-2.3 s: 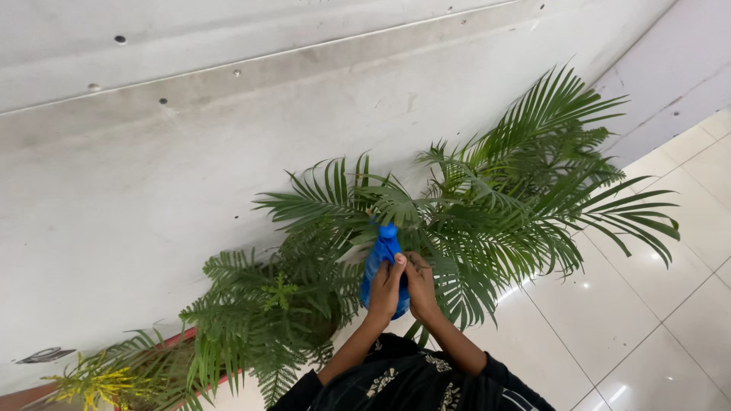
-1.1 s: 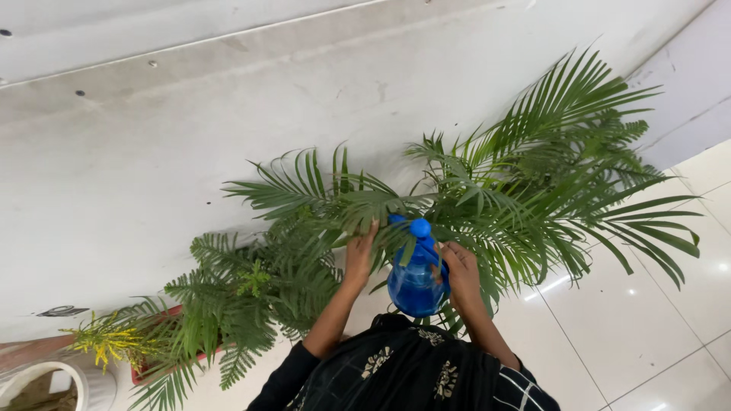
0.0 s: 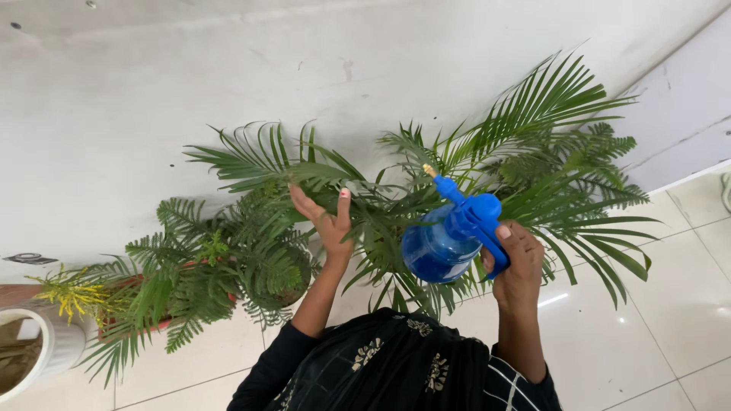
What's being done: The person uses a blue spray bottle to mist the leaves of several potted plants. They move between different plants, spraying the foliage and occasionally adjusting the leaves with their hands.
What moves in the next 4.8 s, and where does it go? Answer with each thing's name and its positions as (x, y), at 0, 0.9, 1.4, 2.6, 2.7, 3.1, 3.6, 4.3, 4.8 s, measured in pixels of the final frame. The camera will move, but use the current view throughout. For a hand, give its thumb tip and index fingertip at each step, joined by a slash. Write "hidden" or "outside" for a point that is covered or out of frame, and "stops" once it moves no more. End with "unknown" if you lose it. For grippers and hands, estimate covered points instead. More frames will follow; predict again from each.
blue spray bottle: (452, 234) (468, 238) (445, 257) (417, 262) (417, 266) (412, 267) (418, 261) (409, 282) (394, 307)
left hand: (345, 190)/(291, 181) (410, 254)/(427, 232) (384, 275)/(391, 262) (406, 252)/(398, 229) (416, 252)/(412, 223) (417, 233)/(426, 208) (452, 248)/(441, 197) (373, 284)/(364, 245) (333, 294)/(345, 267)
right hand: (504, 227)/(490, 238) (505, 218)/(497, 231) (457, 231)/(455, 242) (428, 261)/(424, 258) (425, 262)/(422, 262) (421, 262)/(417, 261) (431, 263)/(425, 253) (424, 272)/(420, 277) (406, 291)/(406, 297)

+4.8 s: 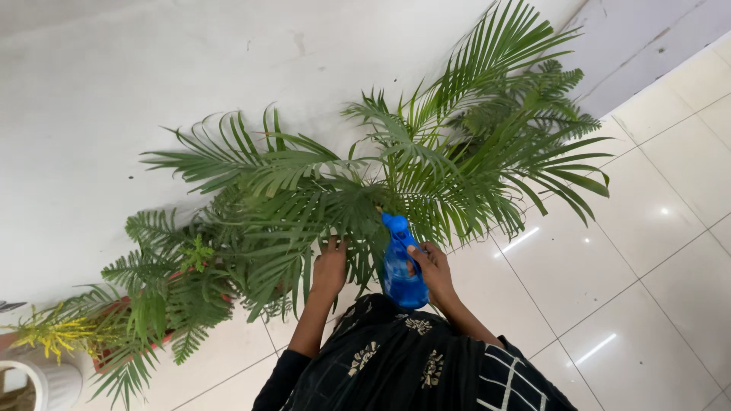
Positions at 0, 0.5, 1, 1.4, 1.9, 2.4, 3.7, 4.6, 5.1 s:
blue spray bottle: (402, 265) (401, 282) (404, 284) (405, 279) (420, 260) (426, 245) (465, 230) (492, 225) (492, 225)
left hand: (336, 267)/(343, 238) (332, 296)/(340, 282) (334, 306)/(343, 280) (342, 293)/(349, 265) (381, 265)/(405, 240) (363, 246)/(361, 235) (416, 259)/(412, 230) (431, 256)/(430, 230) (434, 255)/(435, 232)
right hand: (411, 247)/(411, 253) (413, 266)/(413, 275) (414, 267)/(413, 275) (409, 264)/(409, 269) (421, 244)/(419, 247) (425, 231)/(424, 236) (469, 215)/(469, 222) (506, 209)/(502, 217) (504, 210)/(500, 219)

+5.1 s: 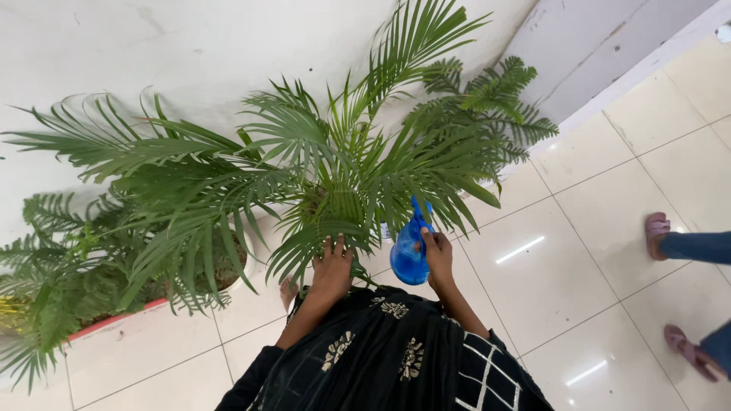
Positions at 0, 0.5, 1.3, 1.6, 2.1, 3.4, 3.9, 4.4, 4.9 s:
blue spray bottle: (412, 245) (416, 246) (404, 252) (407, 253) (393, 254) (316, 184) (329, 171) (329, 193) (340, 185)
left hand: (345, 276)/(350, 249) (343, 278)/(348, 249) (346, 281)/(350, 251) (347, 284)/(349, 253) (338, 275)/(341, 252) (299, 122)/(295, 115) (271, 140)/(279, 147) (247, 154)/(257, 161) (222, 142)/(234, 136)
right hand: (425, 230)/(422, 238) (428, 232)/(426, 240) (410, 236)/(408, 243) (416, 233)/(412, 241) (395, 242)/(393, 245) (336, 160)/(330, 174) (343, 155)/(341, 162) (344, 165)/(339, 176) (354, 168)/(350, 178)

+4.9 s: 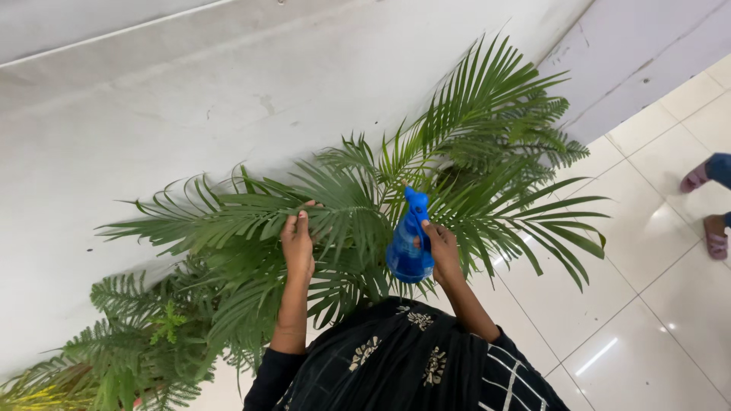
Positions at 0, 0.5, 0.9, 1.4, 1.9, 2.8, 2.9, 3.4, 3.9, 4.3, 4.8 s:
blue spray bottle: (411, 240) (415, 273) (428, 274) (432, 266) (439, 233) (419, 225) (421, 227) (431, 230) (439, 241) (427, 260) (426, 287)
left hand: (303, 211)/(312, 204) (311, 202)/(320, 194) (317, 198)/(325, 191) (354, 192)/(351, 180) (403, 207)/(402, 168) (376, 228)/(375, 220) (380, 229)/(377, 218) (393, 232)/(380, 218) (389, 234)/(378, 221) (393, 250)/(387, 229) (413, 282)/(410, 253)
right hand: (425, 223)/(419, 232) (425, 251)/(421, 262) (441, 255)/(435, 265) (456, 246)/(450, 259) (462, 223)/(457, 229) (423, 215)/(422, 219) (424, 215)/(421, 218) (434, 215)/(433, 221) (445, 224)/(443, 231) (433, 245)/(433, 253) (441, 273)/(435, 283)

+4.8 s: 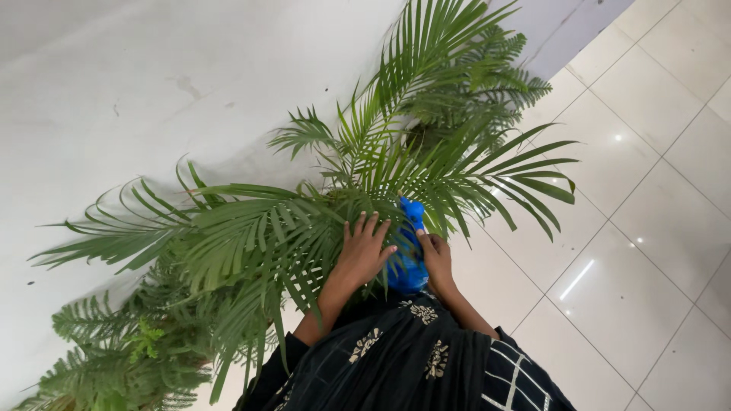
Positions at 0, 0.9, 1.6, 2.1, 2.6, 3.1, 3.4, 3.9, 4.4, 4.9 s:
blue spray bottle: (409, 249) (482, 224) (496, 248) (477, 253) (447, 252) (423, 262) (410, 267) (422, 273) (454, 259) (462, 273)
left hand: (395, 248)/(386, 219) (494, 261)/(481, 233) (510, 250)/(501, 245) (486, 252)/(481, 248) (454, 248)/(451, 245) (424, 252)/(425, 253) (410, 258)/(414, 261) (417, 260)/(422, 266) (461, 261)/(463, 256) (459, 265)/(465, 269)
right hand: (420, 232)/(417, 244) (495, 214)/(488, 219) (511, 240)/(505, 242) (486, 245)/(482, 248) (453, 244)/(449, 245) (422, 249)/(421, 251) (411, 263)/(409, 264) (417, 265)/(416, 269) (460, 252)/(457, 253) (460, 258)/(459, 263)

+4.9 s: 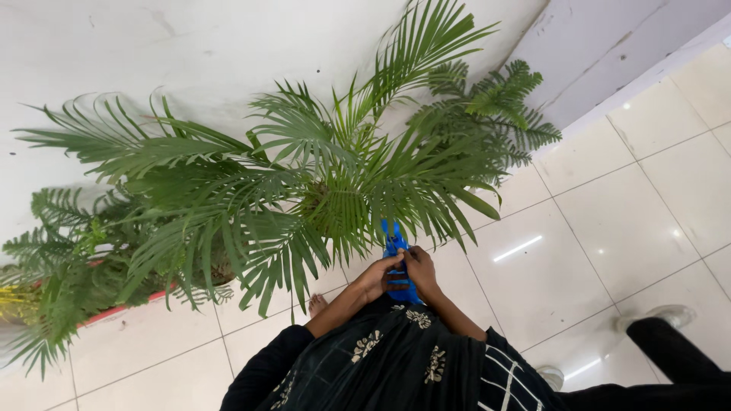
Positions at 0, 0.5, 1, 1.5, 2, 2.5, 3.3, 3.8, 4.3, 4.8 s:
blue spray bottle: (400, 265) (368, 256) (369, 259) (350, 258) (361, 253) (385, 252) (399, 166) (418, 114) (400, 122) (372, 146)
left hand: (398, 255)/(405, 263) (366, 251)/(370, 259) (366, 248)/(370, 255) (353, 251)/(359, 257) (363, 248)/(368, 251) (392, 247)/(393, 250) (404, 183)/(399, 166) (434, 188)/(431, 154) (405, 173)/(403, 147) (380, 178)/(376, 152)
right hand: (402, 250)/(401, 256) (369, 252)/(370, 255) (371, 248)/(370, 252) (357, 254)/(355, 255) (366, 247)/(366, 252) (390, 242)/(391, 249) (414, 151)/(408, 157) (461, 86)/(448, 98) (429, 96)/(421, 106) (393, 125)/(387, 135)

